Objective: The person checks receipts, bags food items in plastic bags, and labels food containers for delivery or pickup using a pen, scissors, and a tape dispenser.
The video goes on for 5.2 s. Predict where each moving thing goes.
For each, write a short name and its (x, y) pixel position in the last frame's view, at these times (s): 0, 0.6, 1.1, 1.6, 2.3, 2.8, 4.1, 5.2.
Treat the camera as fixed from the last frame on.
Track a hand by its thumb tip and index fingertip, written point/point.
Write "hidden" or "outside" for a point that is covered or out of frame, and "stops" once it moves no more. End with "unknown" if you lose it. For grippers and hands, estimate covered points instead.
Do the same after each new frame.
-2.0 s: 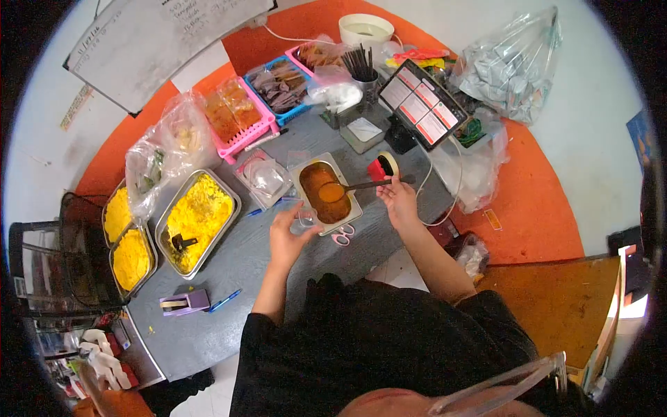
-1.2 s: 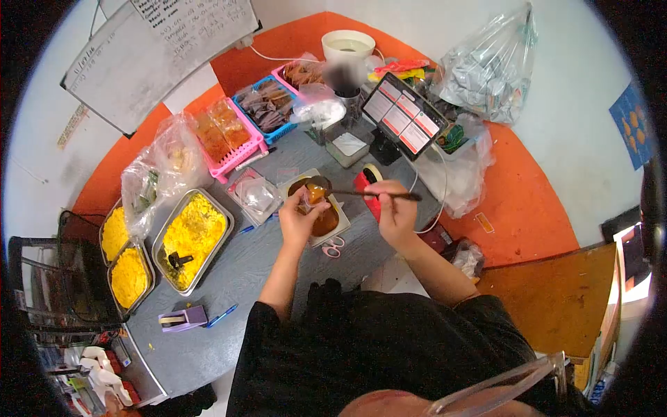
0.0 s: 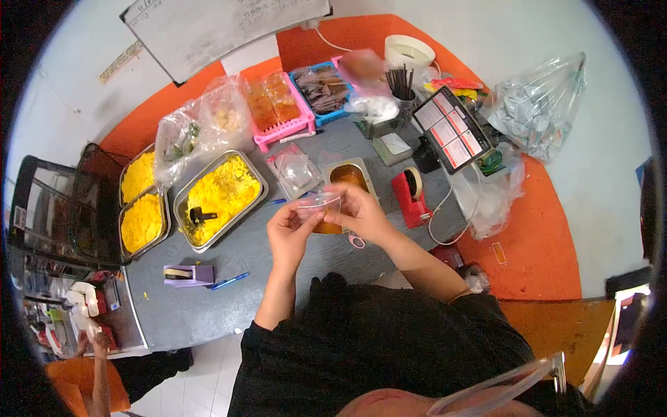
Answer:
black ladle: (361, 205) (358, 207) (358, 207) (358, 207) (358, 207) (358, 207) (364, 183) (384, 200)
small clear sauce bag: (323, 212) (299, 234) (283, 257) (248, 249) (252, 254) stops
small clear sauce bag: hidden hidden hidden (284, 160) (312, 225) (331, 238) (312, 238) (325, 215)
left hand: (317, 216)/(310, 200) (279, 231)/(281, 227) (262, 253)/(263, 253) (268, 246)/(258, 232) (300, 220)/(292, 218) (334, 238)/(330, 240) (330, 247)/(316, 232) (342, 226)/(332, 208)
right hand: (329, 209)/(325, 197) (301, 220)/(296, 216) (275, 238)/(291, 228) (283, 155)/(281, 151) (325, 231)/(329, 227) (338, 242)/(340, 237) (367, 184)/(367, 180) (415, 190)/(408, 194)

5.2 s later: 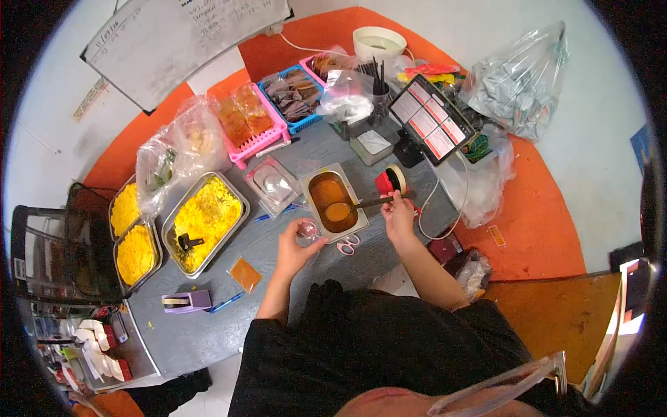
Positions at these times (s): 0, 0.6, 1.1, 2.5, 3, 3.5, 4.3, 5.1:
black ladle: (367, 203) (369, 181) (376, 183) (337, 223) (337, 223) (337, 223) (337, 223) (335, 213)
small clear sauce bag: (306, 230) (325, 202) (330, 197) (312, 196) (291, 249) (260, 283) (242, 274) (242, 274)
left hand: (325, 239)/(312, 222) (342, 207)/(326, 192) (344, 202)/(327, 188) (292, 205)/(291, 201) (274, 251)/(271, 253) (238, 291)/(240, 292) (296, 205)/(295, 191) (321, 237)/(321, 227)
right hand: (398, 189)/(391, 194) (414, 166)/(405, 170) (398, 174)/(389, 178) (321, 185)/(324, 182) (283, 249)/(281, 244) (319, 239)/(320, 237) (367, 230)/(368, 216) (359, 223)/(355, 223)

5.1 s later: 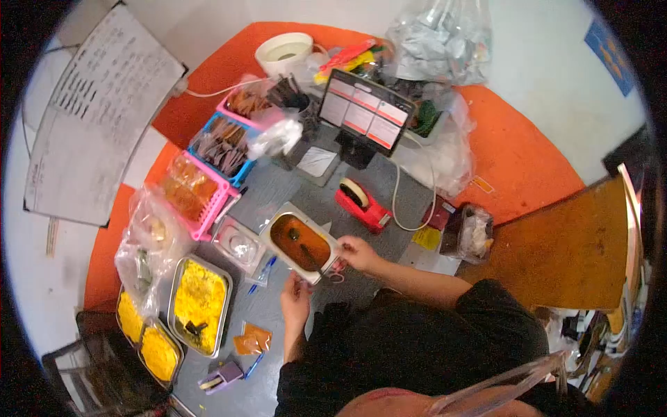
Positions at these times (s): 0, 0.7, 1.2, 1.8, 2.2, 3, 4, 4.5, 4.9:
black ladle: (306, 253) (279, 198) (273, 192) hidden hidden hidden hidden hidden hidden
small steel sauce pan: (300, 242) (271, 182) stops
steel pan lid: (239, 244) (239, 244) (237, 238) (210, 269) (257, 181) (271, 183) (262, 187) stops
left hand: (304, 283)/(300, 272) (271, 244)/(262, 233) (242, 251)/(226, 253) (213, 257)/(207, 254) (246, 204)/(249, 194) (259, 199)/(262, 190) outside outside outside
right hand: (334, 253)/(330, 253) (297, 187)/(295, 188) (262, 257)/(249, 241) (254, 273)/(245, 263) (335, 286)/(330, 282) (394, 280)/(388, 276) outside outside (273, 398)/(259, 392)

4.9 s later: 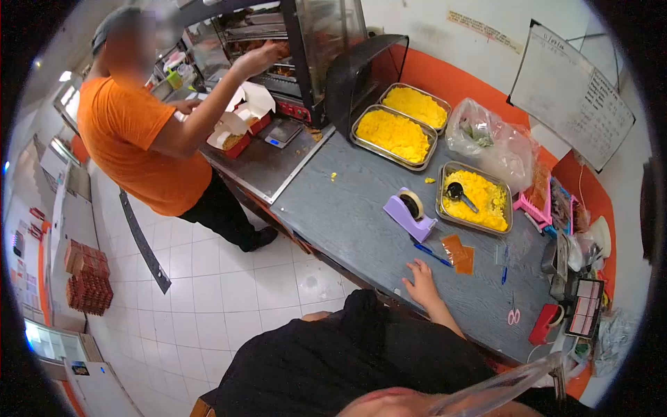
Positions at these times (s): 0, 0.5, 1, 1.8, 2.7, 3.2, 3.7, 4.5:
purple tape dispenser: (410, 215) (410, 215) (416, 199) (421, 209) stops
takeout box with chicken and rice: hidden hidden hidden (318, 181) (350, 192) (398, 256) (438, 271) (444, 275)
takeout box with chicken and rice: hidden hidden hidden (381, 164) (381, 164) (375, 168) (373, 188) (365, 211)
left hand: (337, 316)/(336, 316) (424, 246)/(404, 219) (426, 225)/(407, 193) (428, 247)/(408, 221) (324, 217)/(322, 214) (353, 174)/(346, 168) (348, 204)/(340, 190) (335, 223)/(327, 213)
right hand: (405, 280)/(409, 264) (435, 265)/(438, 252) (485, 232)/(488, 228) (452, 250)/(454, 244) (372, 217)/(371, 227) (431, 277)/(432, 284) (466, 291)/(466, 295) (470, 201)/(474, 192)

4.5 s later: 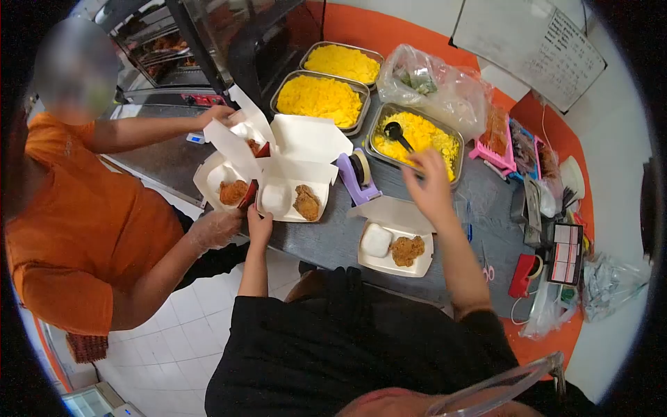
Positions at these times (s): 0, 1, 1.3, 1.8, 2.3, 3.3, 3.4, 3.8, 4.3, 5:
purple tape dispenser: (359, 176) (379, 195) (392, 195) (401, 178) stops
takeout box with chicken and rice: (292, 198) (313, 193) (315, 196) (312, 214) (302, 240) (308, 250) (307, 251) (306, 256) (323, 230) (318, 224)
left hand: (269, 213)/(260, 203) (283, 199)/(281, 196) (285, 205)/(280, 204) (278, 216)/(277, 209) (278, 228)/(279, 222) (289, 213)/(286, 219) (289, 210)/(287, 218) (285, 223)/(286, 223) (284, 217)/(290, 219) (213, 183)/(213, 173)
right hand: (408, 170)/(412, 159) (376, 174)/(386, 155) (392, 169)/(405, 158) (357, 200)/(368, 200) (342, 239)/(345, 238) (356, 247)/(358, 245) (354, 248)/(355, 246) (344, 255)/(346, 265) (359, 237)/(369, 226) (325, 286)/(328, 275)

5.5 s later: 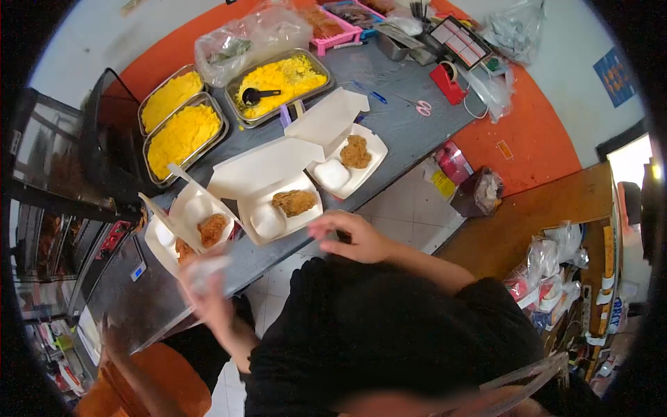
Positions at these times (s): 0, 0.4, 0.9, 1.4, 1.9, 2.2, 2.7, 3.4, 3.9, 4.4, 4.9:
takeout box with chicken and rice: (347, 161) (347, 161) (347, 161) (347, 161) (316, 138) (358, 127) (354, 152) (343, 163) stops
long paper receipt: (206, 273) (334, 169) (432, 67) (424, 62) (421, 82) (408, 93) (355, 131) (411, 98) (405, 121) stops
blue pen: (376, 96) (376, 96) (376, 96) (376, 96) (376, 96) (376, 96) (376, 96) (366, 86) (472, 82) (480, 116) (448, 131)
left hand: (215, 271)/(197, 258) (335, 180)/(315, 155) (436, 110)/(414, 86) (441, 103)/(411, 74) (436, 117)/(404, 69) (423, 131)/(391, 78) (379, 173)/(331, 119) (424, 130)/(410, 103) (410, 139)/(399, 120) (402, 140)/(399, 121) (417, 138)/(401, 117)
right hand: (322, 249)/(312, 229) (345, 157)/(333, 126) (430, 46)/(422, 21) (412, 40)/(400, 22) (368, 137)/(374, 143) (371, 138)/(375, 145) (370, 137)/(375, 142) (378, 99)/(375, 90) (474, 86)/(468, 81) (486, 109)/(472, 106) (431, 127)/(432, 131)

